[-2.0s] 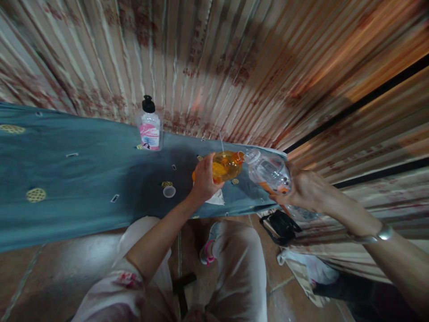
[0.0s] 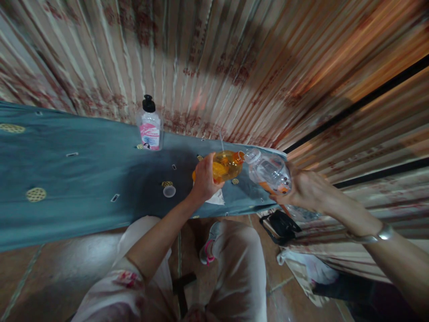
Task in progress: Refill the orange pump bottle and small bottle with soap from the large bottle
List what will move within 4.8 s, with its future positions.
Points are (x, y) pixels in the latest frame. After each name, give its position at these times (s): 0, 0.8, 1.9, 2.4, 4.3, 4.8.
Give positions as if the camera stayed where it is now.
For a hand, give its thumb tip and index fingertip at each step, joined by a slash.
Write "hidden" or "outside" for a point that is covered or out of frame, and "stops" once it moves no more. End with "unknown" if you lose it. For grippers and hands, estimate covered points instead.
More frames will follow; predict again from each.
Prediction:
large clear bottle with orange label: (282, 183) (282, 183) (282, 184) (282, 184) (243, 215) (249, 214)
left hand: (222, 181)/(215, 153) (222, 181)/(215, 153) (222, 181)/(214, 153) (222, 181)/(215, 153) (222, 181)/(198, 146) (227, 200)/(217, 167)
right hand: (273, 192)/(282, 176) (272, 192)/(280, 177) (273, 192)/(281, 175) (272, 192)/(279, 174) (237, 214)/(251, 202) (244, 212)/(254, 209)

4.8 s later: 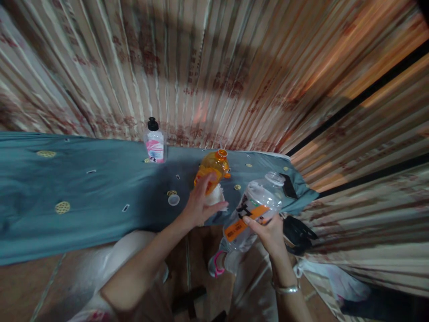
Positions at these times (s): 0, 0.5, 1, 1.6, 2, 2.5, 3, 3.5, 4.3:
orange soap bottle: (210, 173) (210, 173) (210, 173) (213, 169) (216, 169) (217, 173) (217, 174) stops
large clear bottle with orange label: (249, 218) (255, 210) (259, 206) (255, 192) (254, 190) (264, 194) (271, 195) (280, 201) (284, 198)
left hand: (226, 205)/(215, 174) (253, 244)/(246, 204) (252, 230)/(248, 198) (222, 184)/(198, 157) (222, 182)/(204, 157) (224, 185)/(211, 159) (224, 186)/(213, 160) (226, 187)/(217, 160) (226, 187)/(218, 161)
right hand: (243, 216)/(254, 213) (249, 212)/(258, 200) (246, 207)/(261, 197) (244, 200)/(254, 187) (246, 198)/(253, 178) (255, 202)/(261, 178) (262, 204)/(265, 187) (270, 207)/(271, 188) (274, 208)/(275, 189)

